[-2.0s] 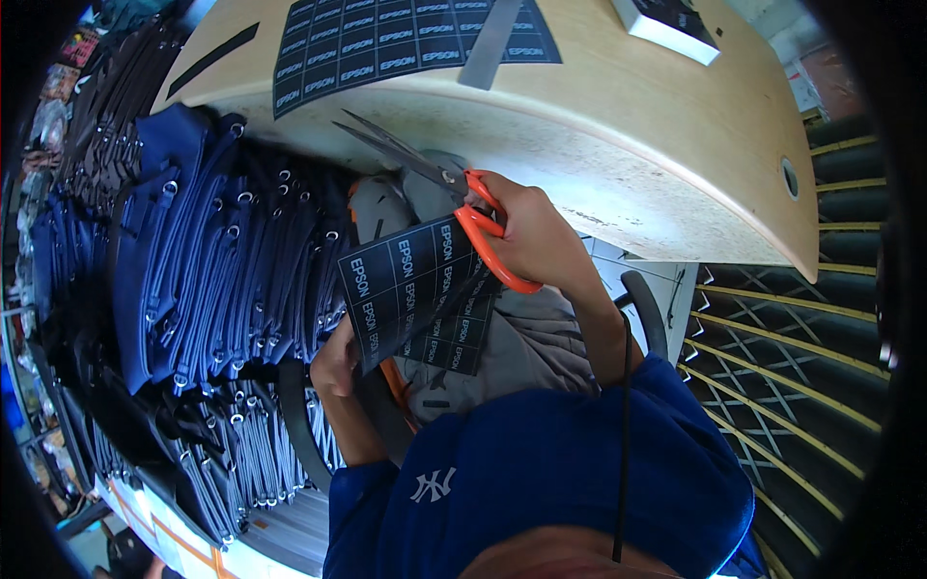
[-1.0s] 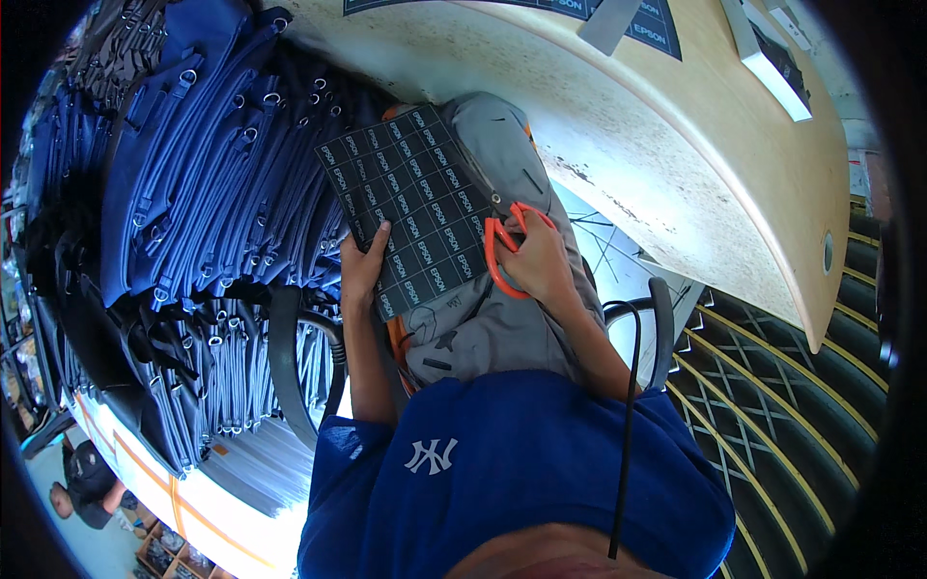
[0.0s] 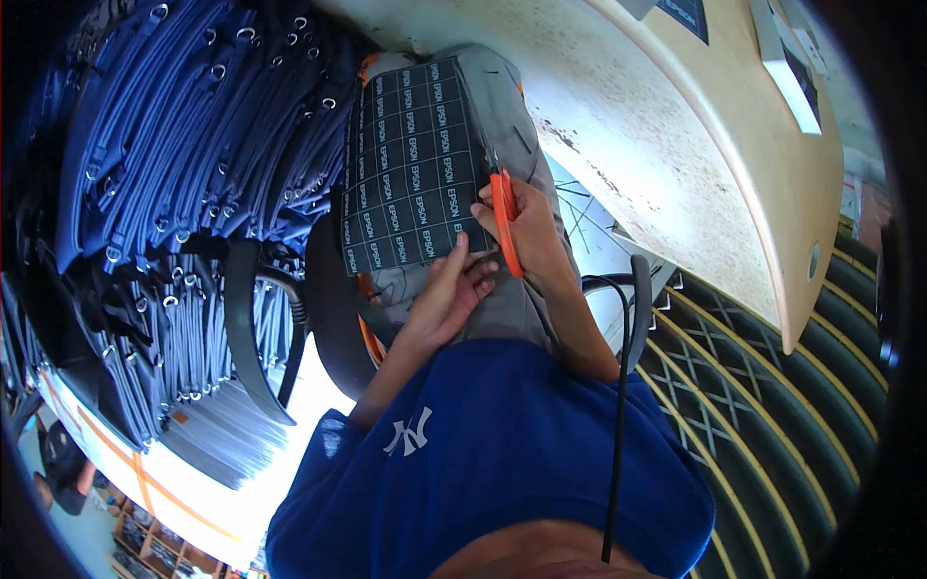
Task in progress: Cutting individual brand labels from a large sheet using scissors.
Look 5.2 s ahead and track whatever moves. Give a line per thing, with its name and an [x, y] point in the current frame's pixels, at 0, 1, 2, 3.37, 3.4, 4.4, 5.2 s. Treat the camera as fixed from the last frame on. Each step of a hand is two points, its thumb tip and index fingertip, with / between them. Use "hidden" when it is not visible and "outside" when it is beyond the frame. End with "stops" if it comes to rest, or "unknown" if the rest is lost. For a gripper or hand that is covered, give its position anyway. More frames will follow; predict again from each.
orange-handled scissors: [494, 164] [542, 267] [539, 262] [541, 266] [541, 266] [543, 257] [543, 255]
black EPSON label sheet: [410, 166] [418, 157] [416, 158] [421, 158] [421, 158] [427, 161] [430, 163]
left hand: [461, 236]/[479, 246] [499, 214]/[496, 204] [503, 218]/[503, 208] [508, 223]/[507, 214] [509, 225]/[509, 215] [518, 235]/[521, 228] [522, 240]/[523, 238]
right hand: [473, 205]/[488, 200] [548, 298]/[523, 291] [548, 282]/[520, 291] [544, 295]/[528, 304] [545, 292]/[527, 302] [544, 261]/[536, 307] [546, 266]/[529, 300]

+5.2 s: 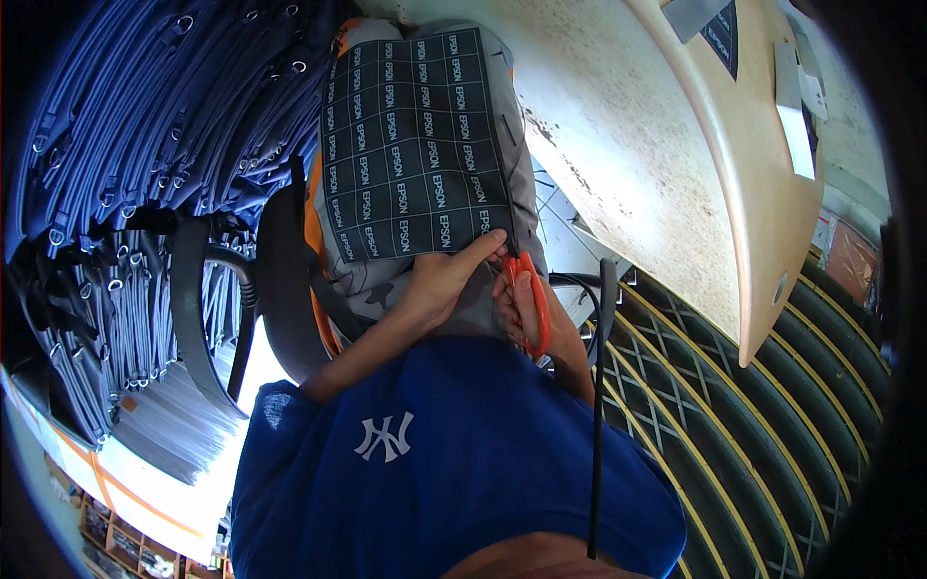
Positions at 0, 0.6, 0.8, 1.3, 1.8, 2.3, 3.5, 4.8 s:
orange-handled scissors: [517, 253] [515, 247] [502, 245] [507, 242] [521, 257] [536, 286] [624, 261] [613, 185]
black EPSON label sheet: [413, 146] [420, 143] [420, 143] [412, 169] [420, 201] [475, 563] [393, 361] [463, 400]
left hand: [496, 236]/[496, 233] [442, 259]/[451, 230] [442, 109]/[423, 60] [431, 79]/[421, 47] [415, 38]/[406, 32] outside [381, 10]/outside [405, 236]/[436, 194]
right hand: [521, 267]/[496, 297] [523, 264]/[504, 293] [519, 263]/[500, 291] [519, 253]/[497, 288] [518, 299]/[513, 288] [563, 377]/[529, 310] [564, 324]/[558, 252] [479, 231]/[525, 210]

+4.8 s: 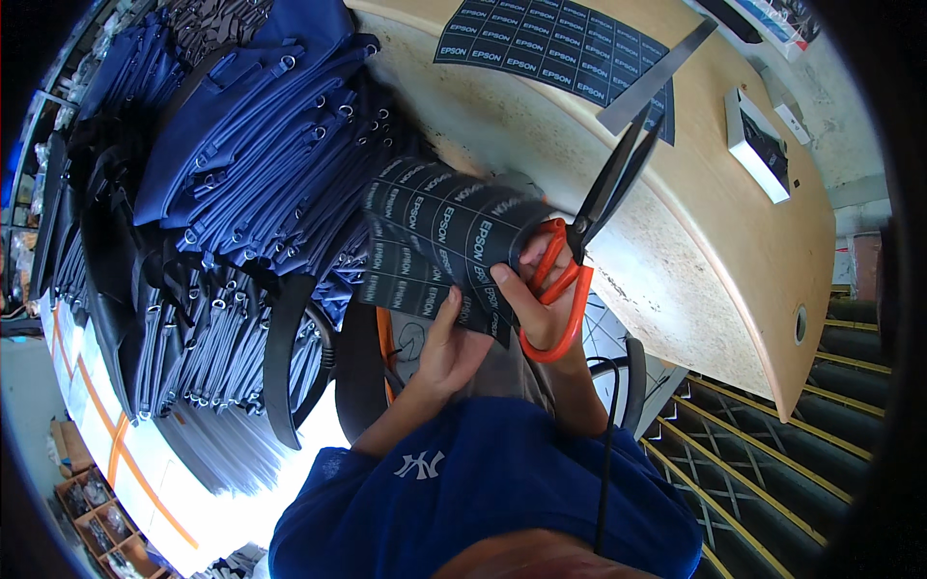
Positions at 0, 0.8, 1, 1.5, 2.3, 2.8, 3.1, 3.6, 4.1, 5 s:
orange-handled scissors: [577, 236] [546, 333] [547, 342] [538, 335] [524, 308] [517, 307] [517, 307] [517, 304] [530, 304] [540, 303]
black EPSON label sheet: [449, 239] [369, 222] [365, 207] [371, 209] [401, 232] [399, 236] [397, 233] [400, 226] [420, 230] [431, 228]
left hand: [457, 289]/[479, 266] [454, 220]/[435, 197] [461, 212]/[436, 190] [464, 210]/[438, 187] [481, 228]/[470, 212] [481, 232]/[472, 216] [479, 230]/[465, 209] [488, 230]/[474, 209] [512, 252]/[501, 224] [517, 259]/[506, 230]
right hand: [497, 272]/[525, 260] [563, 391]/[521, 360] [565, 400]/[530, 376] [561, 381]/[523, 379] [537, 354]/[496, 340] [525, 338]/[491, 344] [514, 328]/[497, 354] [505, 335]/[494, 350] [543, 346]/[496, 332] [545, 317]/[506, 346]

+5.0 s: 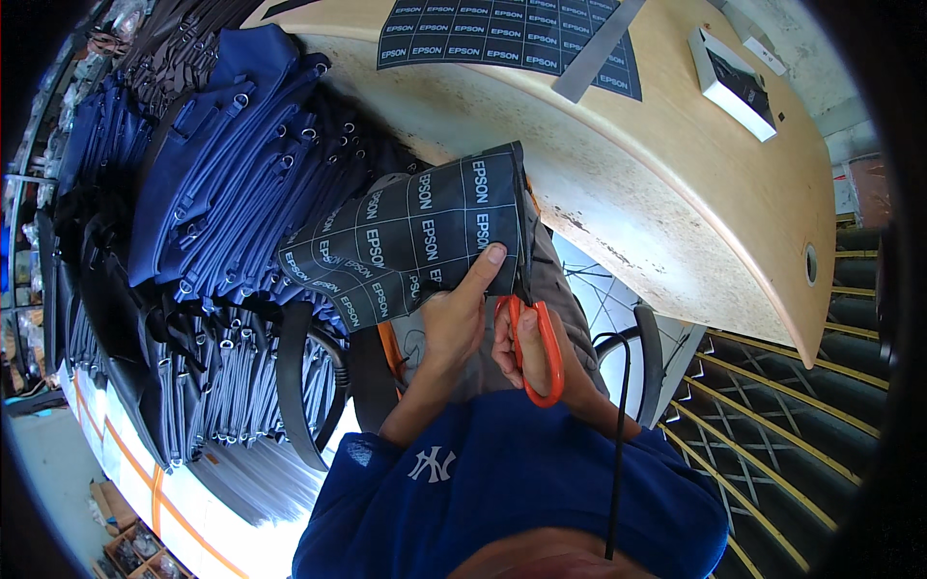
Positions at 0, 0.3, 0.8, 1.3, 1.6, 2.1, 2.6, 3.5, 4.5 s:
orange-handled scissors: [526, 294] [523, 292] [522, 290] [524, 289] [527, 288] [527, 288] [527, 287] [577, 248] [549, 234]
black EPSON label sheet: [403, 239] [402, 237] [402, 235] [403, 238] [408, 236] [407, 235] [408, 233] [369, 260] [424, 255]
left hand: [494, 254]/[478, 225] [492, 254]/[475, 222] [493, 255]/[480, 234] [495, 263]/[484, 244] [497, 267]/[482, 241] [495, 265]/[484, 241] [495, 266]/[478, 236] [463, 265]/[433, 227] [278, 340]/[278, 267]
right hand: [530, 309]/[502, 342] [516, 307]/[503, 346] [535, 317]/[490, 338] [551, 333]/[490, 332] [531, 307]/[501, 337] unknown

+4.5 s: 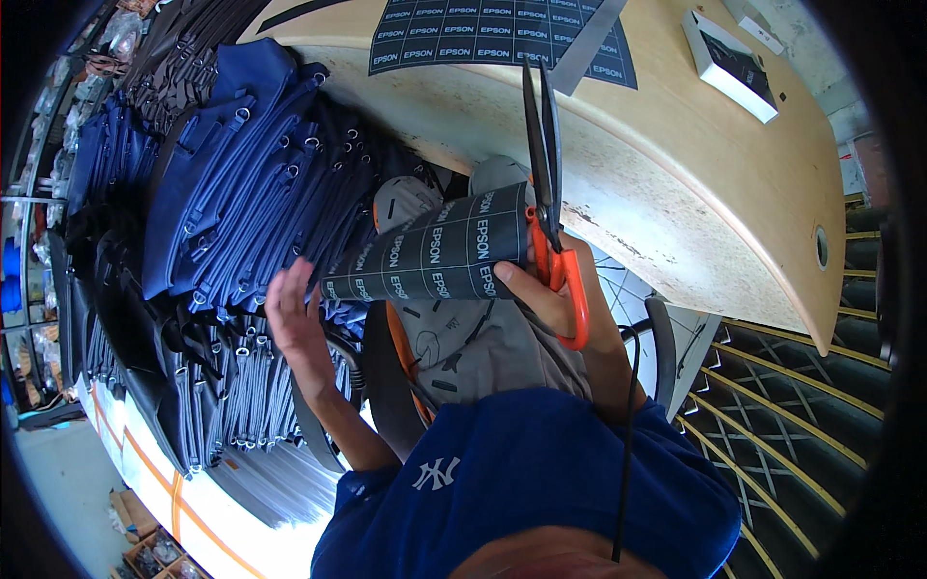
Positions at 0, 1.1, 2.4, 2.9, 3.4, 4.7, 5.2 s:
orange-handled scissors: [550, 229] [565, 250] [521, 281] [524, 284] [534, 294] [526, 280] [526, 280]
black EPSON label sheet: [427, 256] [401, 280] [380, 236] [390, 241] [385, 255] [399, 254] [398, 251]
left hand: [288, 344]/[287, 273] [370, 287]/[359, 264] [305, 270]/[331, 233] [372, 284]/[374, 249] [352, 267]/[372, 243] [371, 290]/[376, 262] [367, 288]/[375, 261]
right hand: [503, 269]/[514, 254] [565, 319]/[533, 274] [537, 343]/[512, 303] [534, 355]/[508, 289] [543, 370]/[513, 286] [530, 329]/[525, 309] [510, 326]/[526, 317]

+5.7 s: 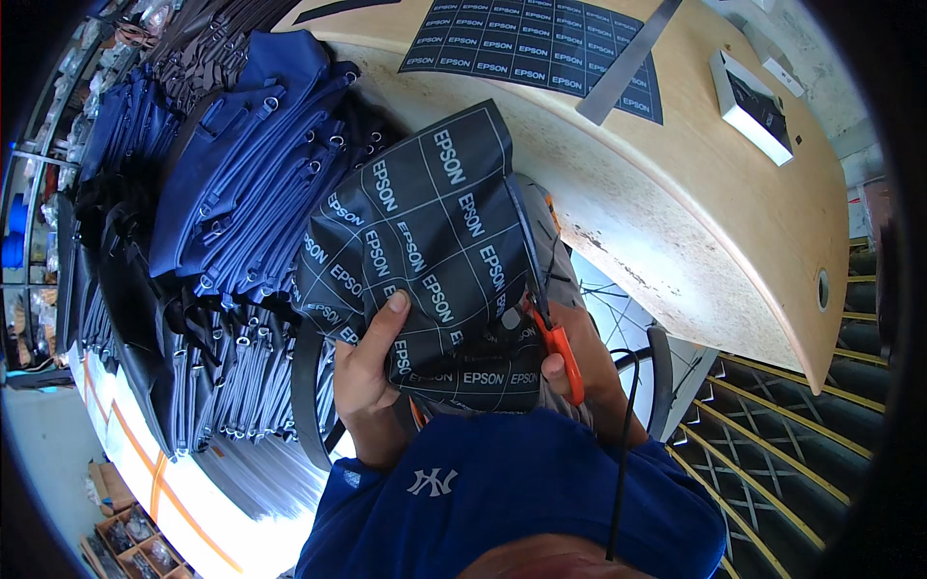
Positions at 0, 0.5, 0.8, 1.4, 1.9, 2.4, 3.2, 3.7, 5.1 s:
orange-handled scissors: [539, 298] [546, 301] [546, 299] [549, 305] [557, 307] [558, 303] [579, 276] [609, 254] [597, 239]
black EPSON label sheet: [420, 258] [431, 265] [431, 262] [434, 269] [446, 275] [449, 273] [432, 273] [457, 286] [441, 214]
left hand: [395, 300]/[396, 267] [408, 308]/[404, 270] [409, 307]/[405, 272] [412, 314]/[408, 276] [423, 320]/[421, 283] [427, 318]/[424, 279] [414, 317]/[414, 282] [420, 296]/[433, 273] [377, 172]/[364, 160]
right hand: [551, 370]/[532, 333] [555, 356]/[532, 331] [540, 337]/[537, 343] [559, 357]/[538, 335] [560, 344]/[546, 337] [561, 346]/[544, 334] [585, 318]/[551, 328] [593, 327]/[561, 266] [540, 271]/[544, 267]

